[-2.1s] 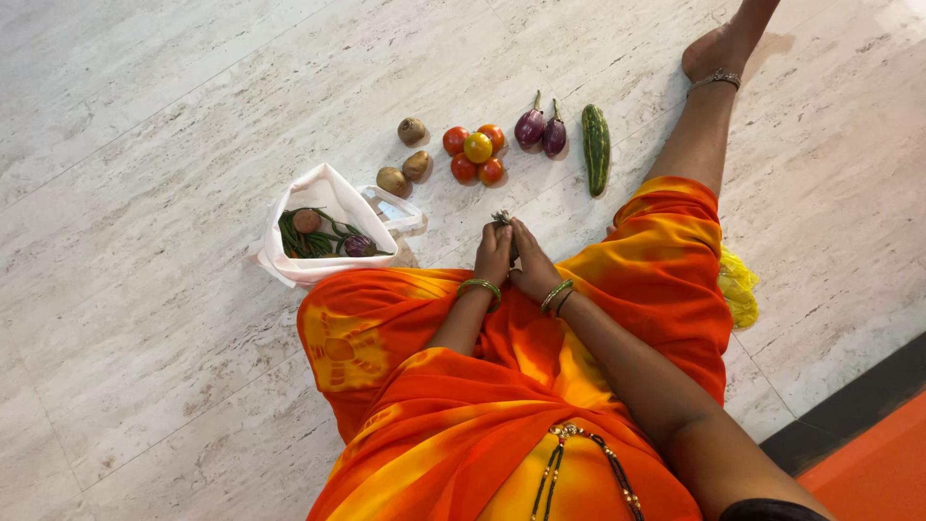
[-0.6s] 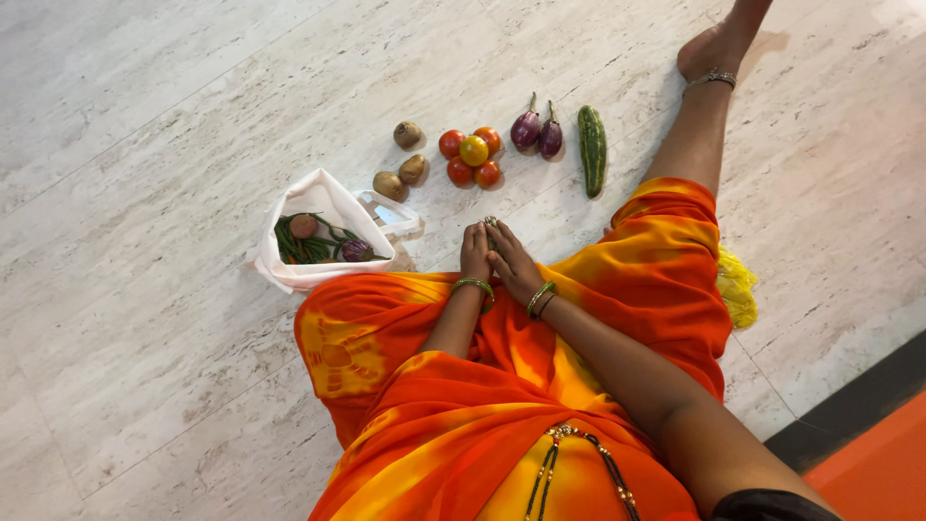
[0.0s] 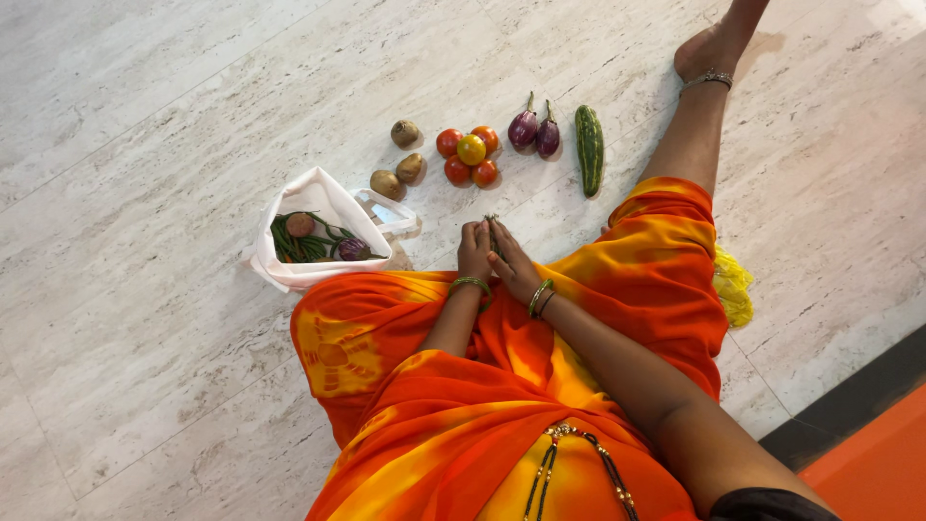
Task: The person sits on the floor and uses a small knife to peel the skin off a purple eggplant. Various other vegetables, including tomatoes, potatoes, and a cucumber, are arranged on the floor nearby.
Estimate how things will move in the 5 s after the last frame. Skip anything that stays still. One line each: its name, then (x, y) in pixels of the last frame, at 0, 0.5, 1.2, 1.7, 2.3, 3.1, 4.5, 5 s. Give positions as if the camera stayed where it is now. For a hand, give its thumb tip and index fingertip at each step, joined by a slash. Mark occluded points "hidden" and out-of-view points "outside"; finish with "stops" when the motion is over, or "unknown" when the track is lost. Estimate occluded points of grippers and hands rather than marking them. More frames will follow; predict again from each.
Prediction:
left hand: (485, 222)/(485, 227) (500, 224)/(491, 225) (494, 223)/(485, 229) (495, 223)/(482, 234) (485, 221)/(472, 222) (491, 226)/(486, 235) (476, 217)/(488, 234) (457, 214)/(464, 230)
right hand: (489, 254)/(494, 222) (505, 240)/(500, 221) (500, 248)/(501, 222) (486, 266)/(498, 223) (484, 260)/(491, 224) (493, 249)/(501, 219) (488, 247)/(489, 219) (472, 269)/(480, 232)

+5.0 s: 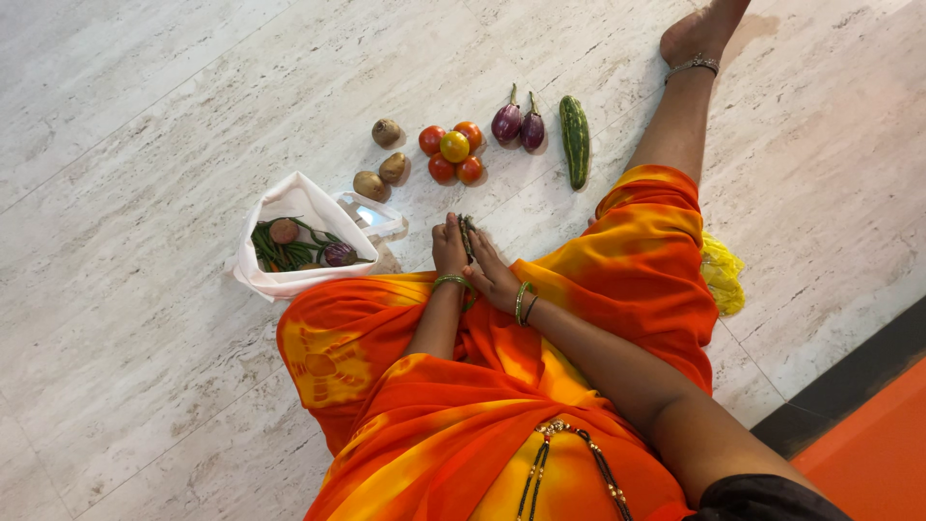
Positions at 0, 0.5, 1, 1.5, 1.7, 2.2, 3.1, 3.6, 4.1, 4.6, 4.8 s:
light brown potato: hidden (485, 243) (486, 243) (482, 241) (464, 239) (468, 241) (475, 242) (467, 243) (479, 247) (475, 244) (474, 241)
small dark green patterned cloth: (466, 230) (486, 227) (492, 225) (490, 235) (474, 239) (476, 239) (486, 241) (479, 249) (497, 238) (495, 244) (498, 232)
left hand: (450, 215)/(458, 231) (471, 216)/(486, 231) (475, 216)/(484, 228) (482, 221)/(478, 235) (460, 214)/(460, 226) (463, 218)/(468, 232) (475, 221)/(474, 236) (461, 221)/(459, 232) (476, 224)/(479, 241) (466, 224)/(476, 237) (464, 221)/(475, 234)
right hand: (466, 270)/(473, 232) (496, 236)/(489, 224) (508, 235)/(497, 219) (500, 246)/(492, 226) (494, 257)/(482, 236) (496, 258)/(483, 235) (489, 247)/(488, 233) (481, 257)/(483, 247) (492, 244)/(496, 236) (489, 252)/(496, 239) (495, 240)/(501, 231)

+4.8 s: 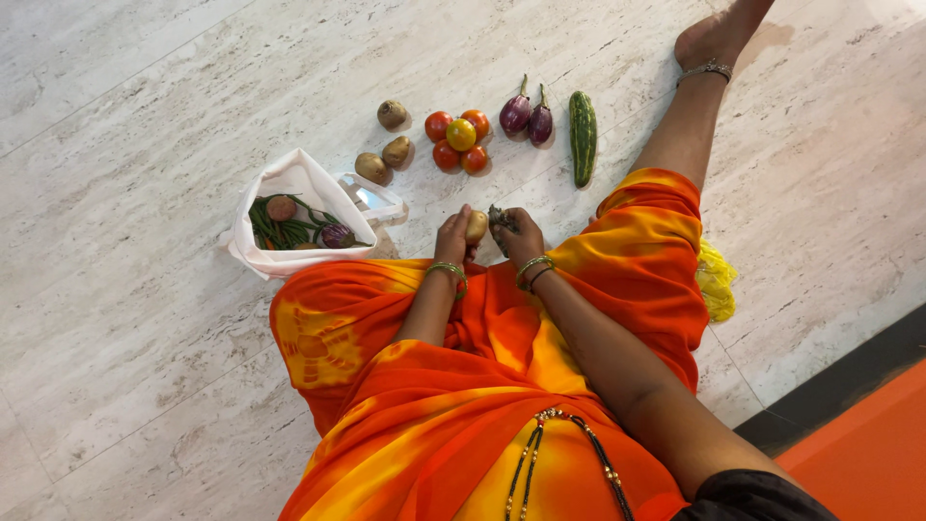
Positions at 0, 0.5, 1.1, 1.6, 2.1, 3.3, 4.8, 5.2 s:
light brown potato: (476, 226) (368, 138) (385, 136) (379, 141) stops
small dark green patterned cloth: (499, 219) (468, 253) (469, 241) (470, 239) (470, 240) (475, 235) (476, 241) (487, 241)
small purple striped eggplant: (337, 236) (337, 236) (337, 236) (337, 236) (337, 236) (337, 236) (322, 197) (466, 225)
left hand: (467, 204)/(477, 218) (387, 144)/(362, 130) (394, 140)/(377, 124) (379, 141)/(369, 133) (374, 142)/(356, 138) (323, 218)/(299, 193) (350, 204)/(314, 185) (482, 229)/(461, 208)
right hand: (496, 227)/(502, 218) (480, 259)/(476, 250) (478, 247)/(476, 238) (478, 244)/(477, 237) (479, 245)/(477, 236) (484, 240)/(482, 232) (484, 245)/(482, 236) (485, 240)/(487, 228)

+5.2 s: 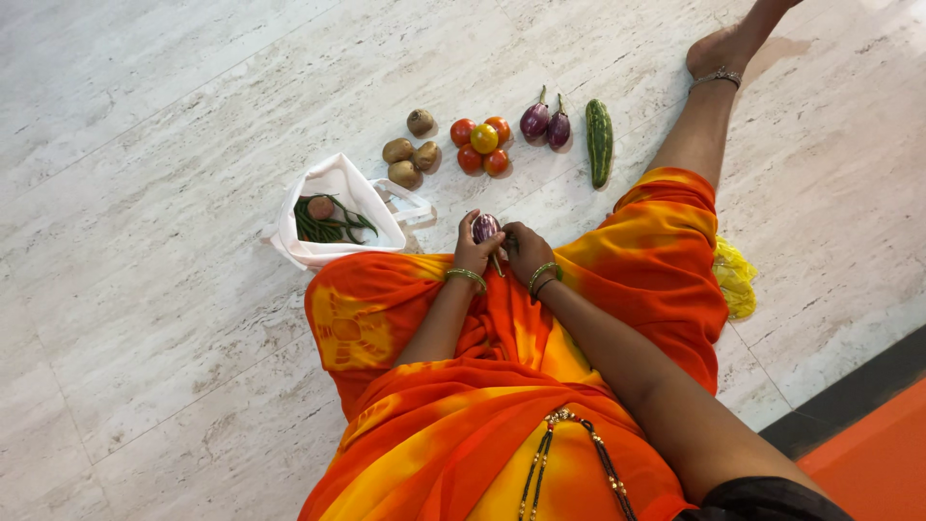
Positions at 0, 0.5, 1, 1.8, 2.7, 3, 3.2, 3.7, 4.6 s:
small dark green patterned cloth: (506, 243) (501, 244) (509, 249) (518, 229) (524, 219) (503, 237) (512, 237) (509, 244) (513, 234)
small purple striped eggplant: (486, 229) (491, 235) (497, 229) (506, 244) (499, 238) stops
left hand: (501, 231)/(481, 212) (492, 212)/(487, 227) (510, 222)/(499, 229) (519, 240)/(517, 242) (508, 227)/(501, 226) (488, 211)/(492, 221) (499, 217)/(501, 230) (492, 214)/(496, 227) (500, 216)/(499, 228)
right hand: (505, 242)/(506, 231) (500, 251)/(496, 218) (507, 232)/(511, 216) (528, 214)/(533, 209) (527, 220)/(528, 215) (507, 240)/(505, 231) (517, 243)/(512, 228) (511, 246)/(506, 234) (517, 237)/(511, 224)

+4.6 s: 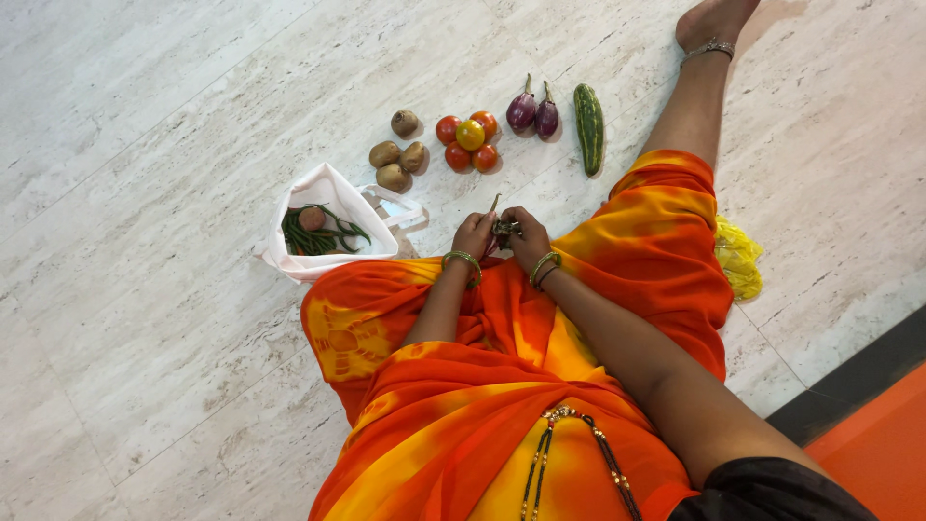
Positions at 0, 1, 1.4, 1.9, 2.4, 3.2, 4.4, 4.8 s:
small dark green patterned cloth: (505, 230) (490, 239) (497, 236) (489, 242) (487, 242) (503, 234) (492, 240) (490, 243)
small purple striped eggplant: (489, 237) (473, 229) (483, 236) (475, 229) (471, 228) (486, 233) (480, 226) (476, 225)
left hand: (492, 212)/(492, 225) (474, 206)/(474, 216) (485, 210)/(486, 228) (470, 206)/(477, 223) (461, 206)/(468, 219) (485, 210)/(489, 221) (479, 205)/(476, 221) (461, 205)/(472, 215)
right hand: (509, 233)/(502, 220) (500, 239)/(492, 229) (506, 237)/(496, 224) (502, 242)/(491, 231) (496, 244)/(486, 232) (508, 240)/(499, 225) (502, 241)/(494, 230) (502, 246)/(490, 236)

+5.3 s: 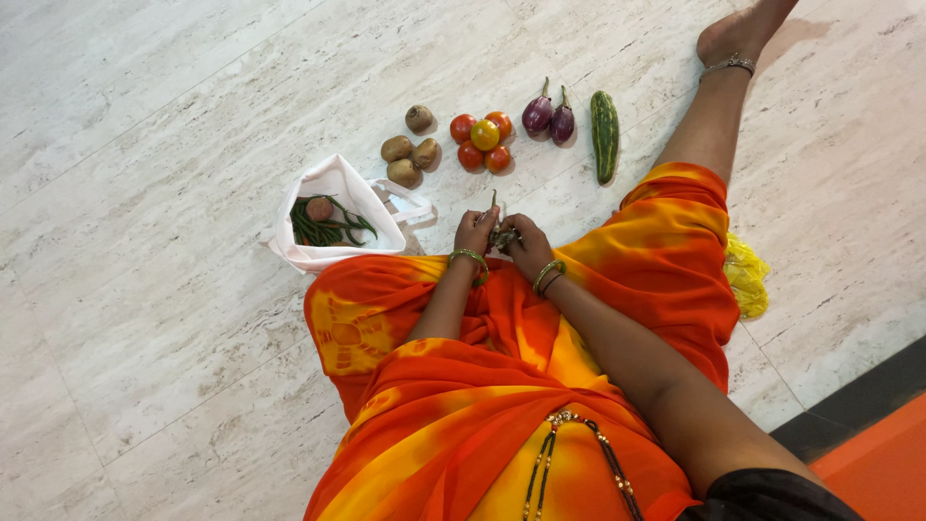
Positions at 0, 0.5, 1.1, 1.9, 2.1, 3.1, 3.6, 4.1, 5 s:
left hand: (497, 207)/(491, 220) (478, 206)/(480, 217) (504, 212)/(496, 226) (488, 205)/(487, 216) (504, 216)/(501, 222) (497, 215)/(496, 223) (487, 208)/(481, 214) (496, 210)/(498, 225) (482, 205)/(489, 221)

